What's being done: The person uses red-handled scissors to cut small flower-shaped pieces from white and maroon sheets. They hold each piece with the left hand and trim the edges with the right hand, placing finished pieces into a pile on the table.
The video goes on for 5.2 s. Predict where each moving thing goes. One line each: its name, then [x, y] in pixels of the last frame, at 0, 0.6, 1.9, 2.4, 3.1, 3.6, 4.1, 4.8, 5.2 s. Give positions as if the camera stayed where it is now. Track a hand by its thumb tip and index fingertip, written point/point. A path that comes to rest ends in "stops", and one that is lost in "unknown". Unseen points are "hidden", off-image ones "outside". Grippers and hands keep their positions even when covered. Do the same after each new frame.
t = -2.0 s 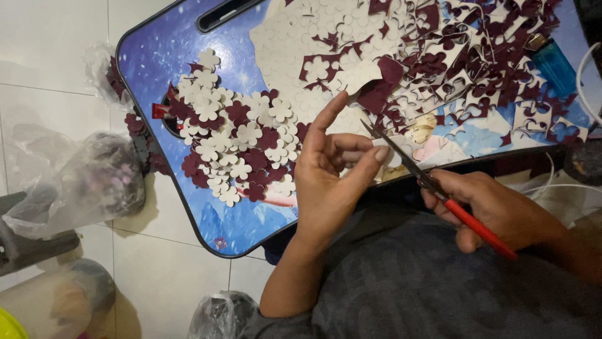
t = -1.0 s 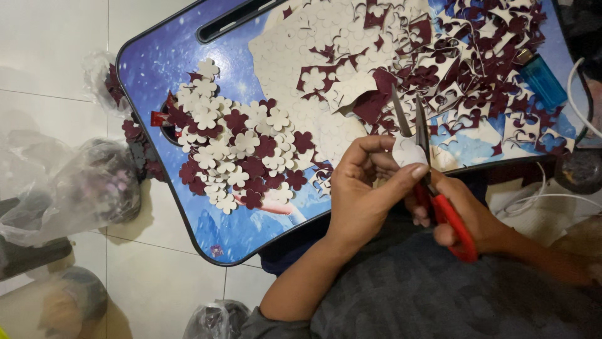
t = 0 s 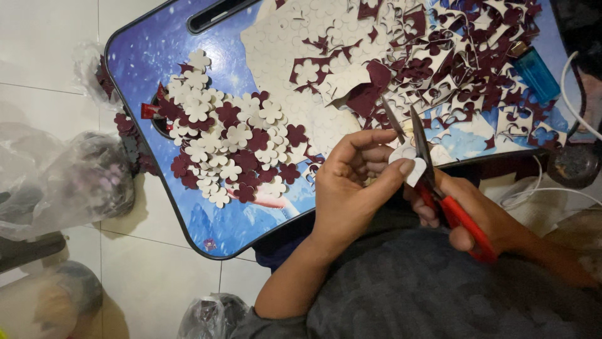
small white flower cutout: [407, 163] [394, 165] [394, 162] [388, 160] [374, 157] [374, 157] [395, 159] [406, 156] [409, 165]
left hand: [405, 165]/[392, 135] [388, 167]/[374, 133] [401, 169]/[376, 125] [387, 169]/[359, 118] [368, 162]/[340, 117] [365, 157]/[340, 118] [389, 165]/[367, 131] [410, 169]/[398, 142] [407, 167]/[400, 149]
right hand: [465, 235]/[406, 188] [473, 234]/[420, 205] [464, 250]/[413, 195] [468, 238]/[422, 206] [460, 246]/[428, 213] [450, 254]/[432, 215] [466, 236]/[405, 195] [434, 225]/[416, 196] [458, 239]/[404, 178]

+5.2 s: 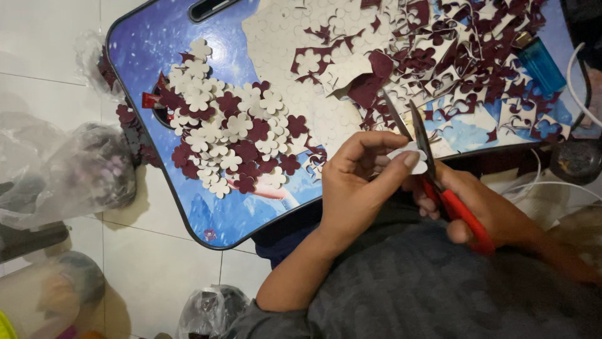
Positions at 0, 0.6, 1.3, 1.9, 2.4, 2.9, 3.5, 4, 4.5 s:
red-handled scissors: [432, 180] [430, 184] [426, 183] [433, 171] [440, 180] [444, 180] [441, 179] [438, 178] [435, 181]
small white flower cutout: [409, 157] [394, 160] [380, 157] [351, 131] [396, 144] [407, 141] [406, 142] [398, 140] [391, 141]
left hand: [408, 160]/[400, 142] [390, 162]/[381, 134] [374, 156]/[363, 135] [340, 125]/[341, 109] [390, 146]/[385, 122] [402, 146]/[391, 122] [400, 147]/[390, 125] [392, 146]/[382, 121] [386, 146]/[371, 122]
right hand: [457, 232]/[405, 172] [465, 232]/[420, 197] [456, 238]/[430, 207] [442, 214]/[422, 190] [462, 232]/[414, 180] [461, 237]/[416, 177] [463, 238]/[416, 182] [459, 240]/[427, 191] [463, 243]/[436, 203]

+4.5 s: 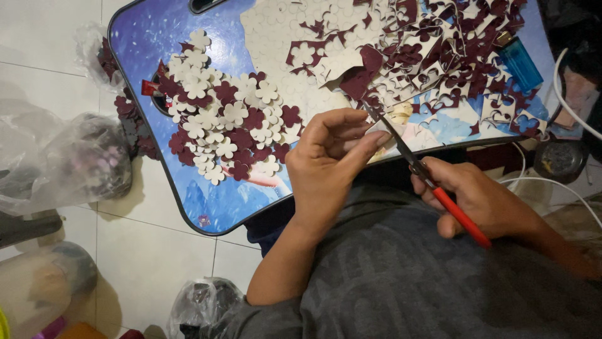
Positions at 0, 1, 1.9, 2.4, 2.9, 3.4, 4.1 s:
small white flower cutout: [380, 133] [403, 134] [392, 132] [390, 132] [389, 136] [388, 135] [375, 131]
left hand: [376, 137]/[362, 115] [404, 147]/[395, 126] [389, 138]/[385, 119] [388, 137]/[385, 117] [389, 138]/[387, 120] [384, 139]/[376, 115] [365, 131]/[354, 107]
right hand: [446, 230]/[424, 196] [448, 213]/[395, 167] [441, 216]/[405, 180] [440, 213]/[398, 174] [437, 214]/[401, 173] [437, 217]/[407, 182] [440, 222]/[418, 193]

